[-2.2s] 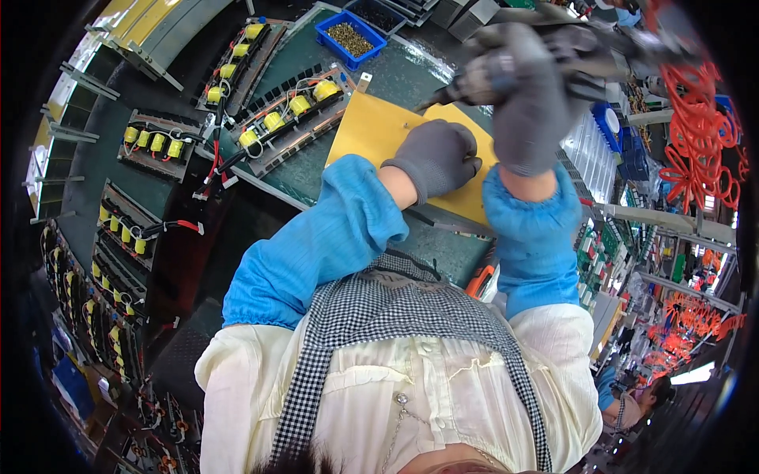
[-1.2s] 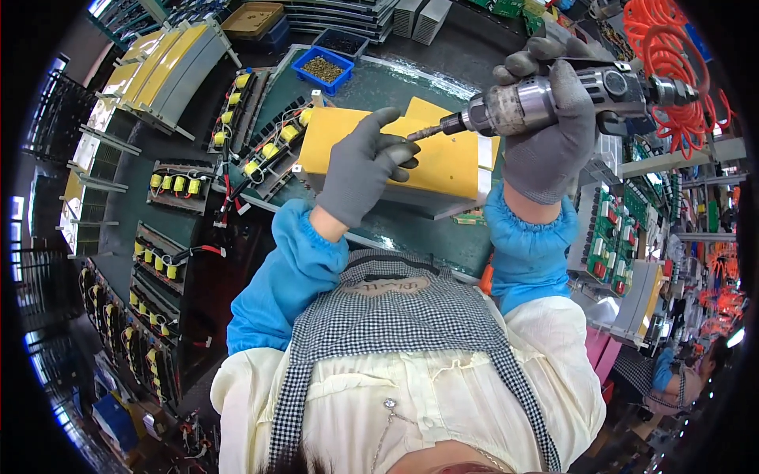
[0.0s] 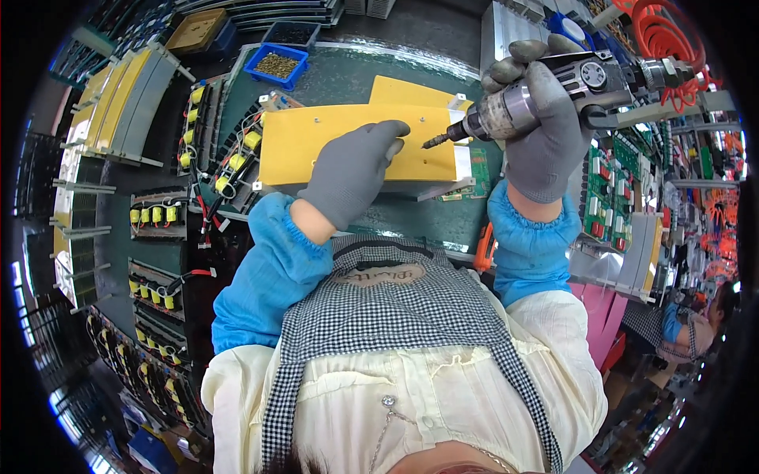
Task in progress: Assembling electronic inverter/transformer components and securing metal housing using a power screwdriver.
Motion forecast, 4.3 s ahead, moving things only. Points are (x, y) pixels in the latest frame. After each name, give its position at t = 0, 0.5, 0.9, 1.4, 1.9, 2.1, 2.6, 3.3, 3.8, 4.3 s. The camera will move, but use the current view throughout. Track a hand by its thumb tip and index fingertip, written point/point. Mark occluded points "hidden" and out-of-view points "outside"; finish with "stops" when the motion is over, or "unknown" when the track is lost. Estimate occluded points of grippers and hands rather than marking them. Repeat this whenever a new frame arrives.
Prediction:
pneumatic power screwdriver: (548, 97) (535, 110) (513, 102) (508, 93) (513, 103) (506, 100) (581, 104) (476, 103) (350, 90) (305, 79)
left hand: (398, 150)/(400, 125) (404, 187)/(411, 148) (405, 181)/(413, 147) (408, 180)/(410, 157) (410, 183)/(414, 150) (410, 184)/(412, 150) (381, 144)/(391, 117) (319, 148)/(360, 162) (377, 217)/(344, 155) (366, 213)/(336, 160)
right hand: (542, 75)/(551, 41) (482, 104)/(512, 62) (451, 105)/(469, 55) (439, 102)/(456, 62) (448, 104)/(475, 66) (443, 105)/(468, 64) (620, 91)/(618, 29) (488, 73)/(502, 18) (305, 97)/(321, 36) (265, 121)/(252, 73)

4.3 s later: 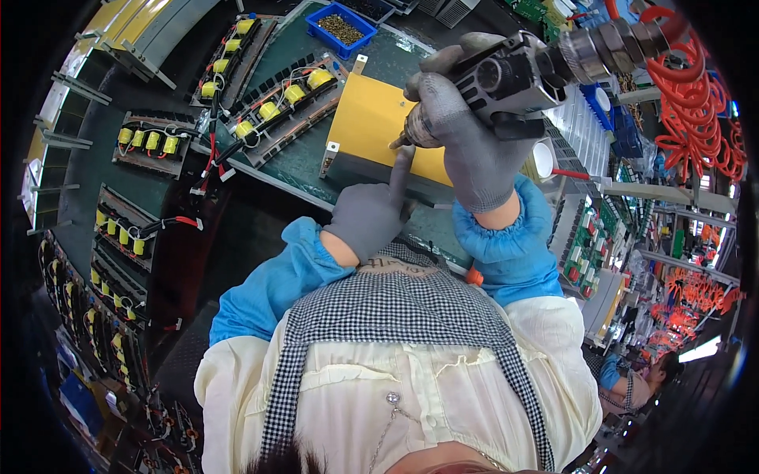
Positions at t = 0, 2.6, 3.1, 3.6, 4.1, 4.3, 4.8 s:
metal heat sink housing with yellow cover: (409, 139) (409, 139) (409, 139) (431, 147) (421, 152) (429, 142) (509, 37)
left hand: (406, 208)/(400, 149) (393, 198)/(386, 150) (312, 89)/(276, 75) (376, 104)/(375, 86) (337, 101)/(368, 99) (336, 96)/(366, 110) (444, 5)/(461, 21)
right hand: (426, 91)/(451, 42) (671, 177)/(680, 170) (666, 225)/(669, 223) (535, 186)/(517, 164) (514, 191)/(488, 177) (516, 178)/(495, 164) (570, 59)/(552, 52)

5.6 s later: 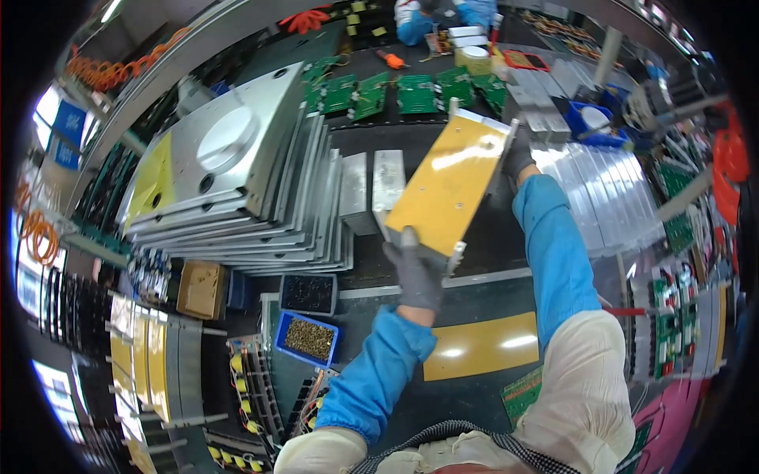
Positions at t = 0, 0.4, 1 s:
metal heat sink housing with yellow cover: (451, 184) (486, 160) (443, 251)
left hand: (401, 232)/(399, 228) (481, 203)/(449, 224) (438, 412)/(449, 400)
right hand: (515, 117)/(485, 123) (542, 139)/(532, 132) (497, 399)/(479, 372)

